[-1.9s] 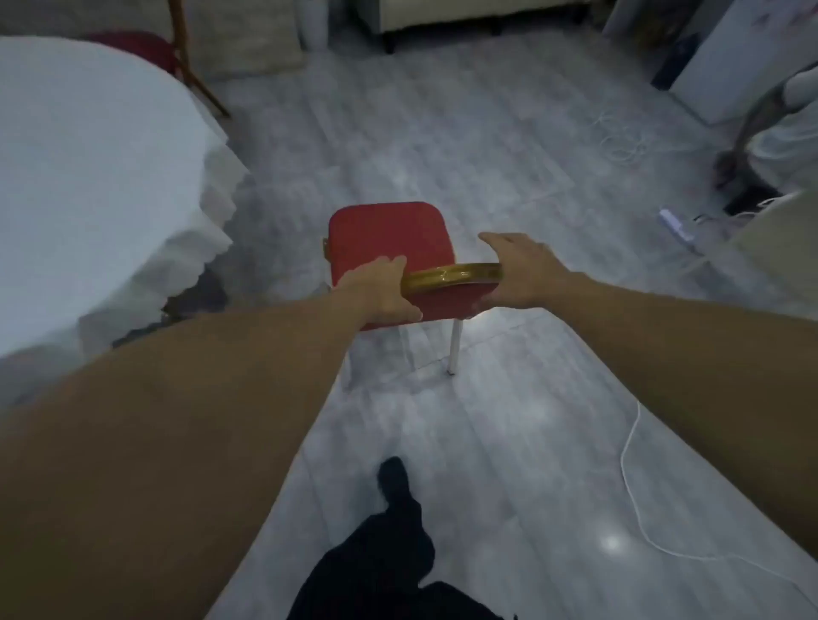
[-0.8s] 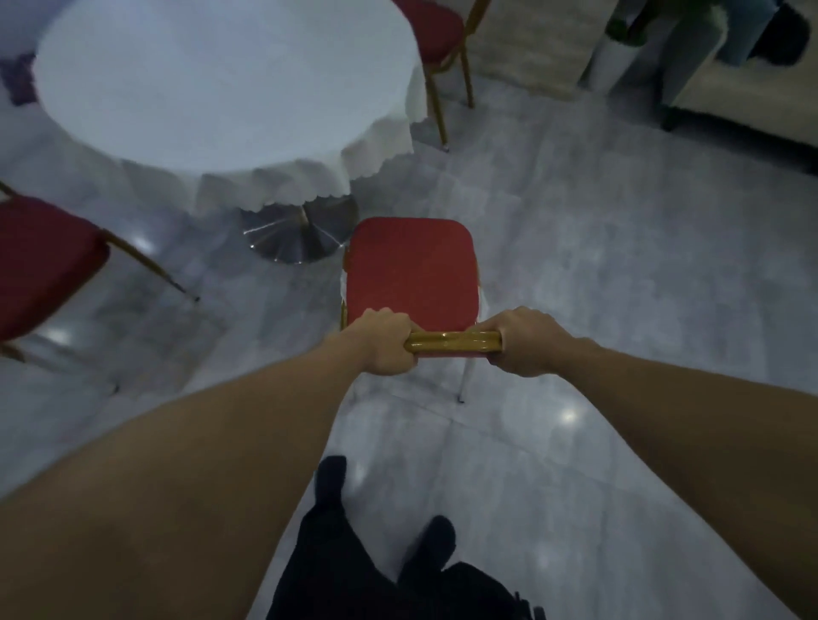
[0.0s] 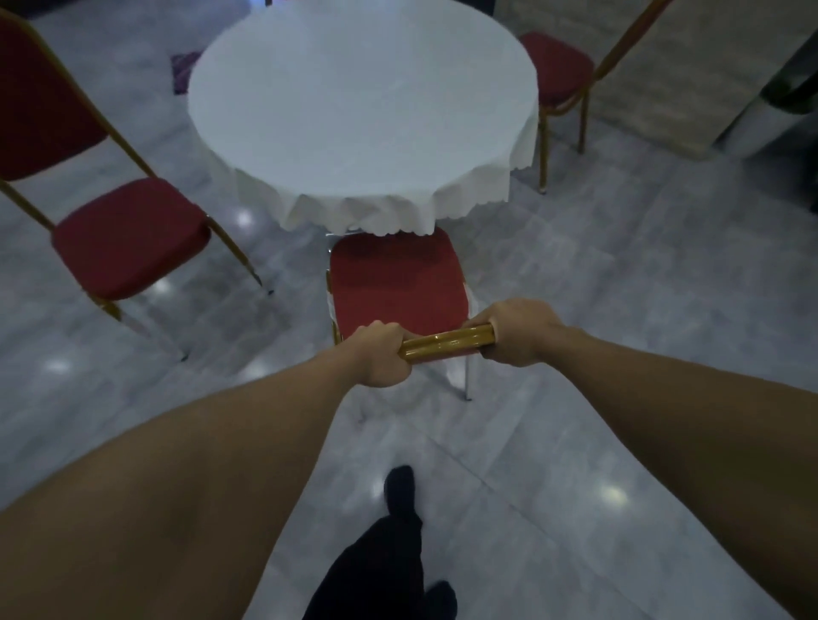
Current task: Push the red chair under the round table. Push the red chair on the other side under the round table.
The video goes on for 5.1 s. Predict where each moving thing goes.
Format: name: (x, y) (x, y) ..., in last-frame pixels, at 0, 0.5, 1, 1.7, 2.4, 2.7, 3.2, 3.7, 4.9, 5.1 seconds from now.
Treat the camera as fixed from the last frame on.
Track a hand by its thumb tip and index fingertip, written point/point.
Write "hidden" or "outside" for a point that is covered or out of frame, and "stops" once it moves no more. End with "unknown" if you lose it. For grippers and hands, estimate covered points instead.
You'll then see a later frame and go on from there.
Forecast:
red chair with gold frame and white legs: (399, 297) (392, 275) (422, 283) stops
left hand: (403, 363)/(432, 354) (373, 270)/(400, 269) (468, 218)/(439, 231) (673, 96)/(626, 89) (703, 5)/(680, 9) outside outside outside outside outside
right hand: (484, 346)/(464, 343) (441, 259)/(427, 264) (470, 244)/(472, 225) (699, 84)/(701, 75) outside outside outside outside outside outside

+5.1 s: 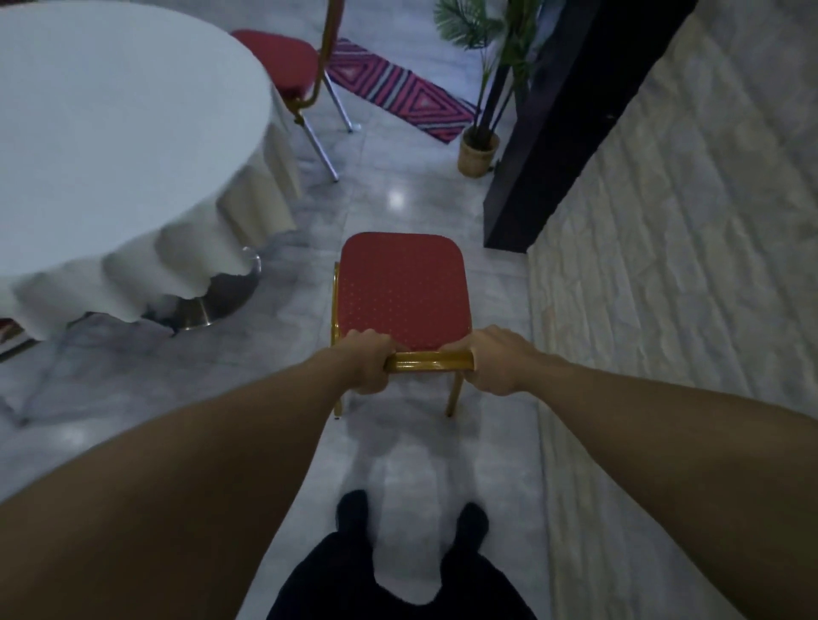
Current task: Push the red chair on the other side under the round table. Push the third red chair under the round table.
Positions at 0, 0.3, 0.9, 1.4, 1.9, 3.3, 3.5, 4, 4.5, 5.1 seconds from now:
red chair with gold frame and gold legs: (404, 304) (371, 303) (319, 322) (286, 298) (268, 289) (296, 275) stops
left hand: (379, 367)/(412, 358) (389, 370)/(417, 346) (417, 382)/(417, 347) (338, 309)/(346, 281) (287, 258)/(300, 229) outside outside outside outside outside
right hand: (471, 366)/(449, 379) (471, 342)/(452, 355) (450, 325)/(436, 330) (381, 265)/(373, 277) (325, 220)/(310, 229) outside outside outside outside outside

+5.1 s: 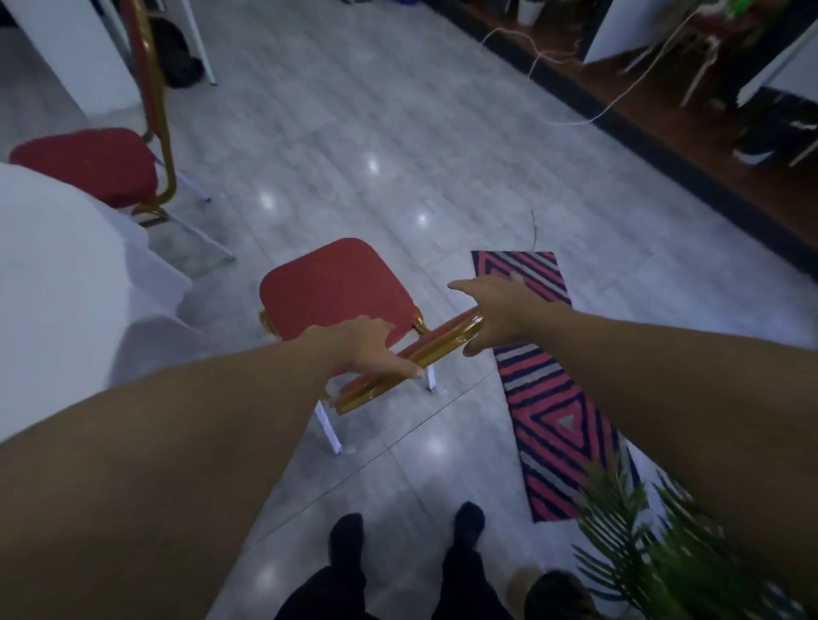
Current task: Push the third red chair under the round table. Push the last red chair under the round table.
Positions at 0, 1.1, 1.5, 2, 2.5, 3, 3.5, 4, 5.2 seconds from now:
red chair with gold frame and white legs: (355, 312) (317, 296) (299, 320) (295, 364) (254, 372) (226, 372) (225, 353) stops
left hand: (427, 373)/(388, 334) (387, 315)/(391, 283) (416, 315)/(400, 285) (452, 321)/(425, 295) (374, 328)/(354, 303) (296, 317)/(281, 289) (279, 187)/(240, 227) (245, 78)/(205, 96) outside
right hand: (460, 354)/(449, 282) (434, 257)/(422, 269) (431, 243)/(422, 261) (434, 249)/(429, 262) (369, 252)/(365, 266) (287, 245)/(283, 260) (287, 197)/(242, 206) (245, 62)/(207, 64) outside

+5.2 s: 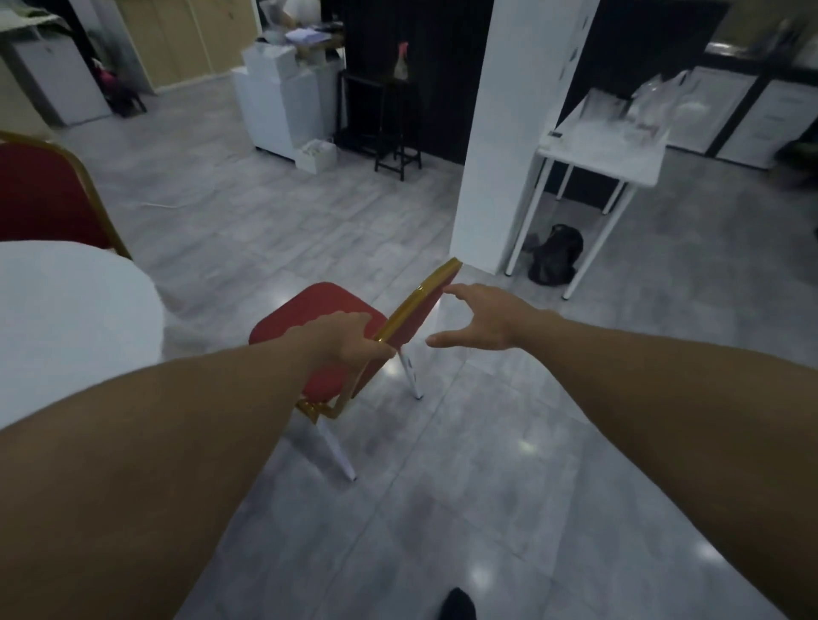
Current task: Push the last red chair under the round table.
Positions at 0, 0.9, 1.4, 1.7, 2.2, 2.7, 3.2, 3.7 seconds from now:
red chair with gold frame and white legs: (351, 332) (339, 341) (334, 346) (318, 354) (295, 374) (305, 380) (263, 388) (241, 398)
left hand: (399, 349)/(367, 317) (412, 330)/(393, 329) (409, 326)/(401, 318) (413, 314)/(403, 306) (407, 301)/(391, 297) (422, 277)/(403, 280) (360, 290)/(344, 290) (311, 301)/(292, 298)
right hand: (424, 340)/(443, 287) (441, 297)/(408, 267) (439, 277)/(422, 292) (424, 266)/(411, 282) (396, 258)/(389, 277) (391, 239)/(393, 256) (340, 246)/(345, 256) (296, 258)/(294, 276)

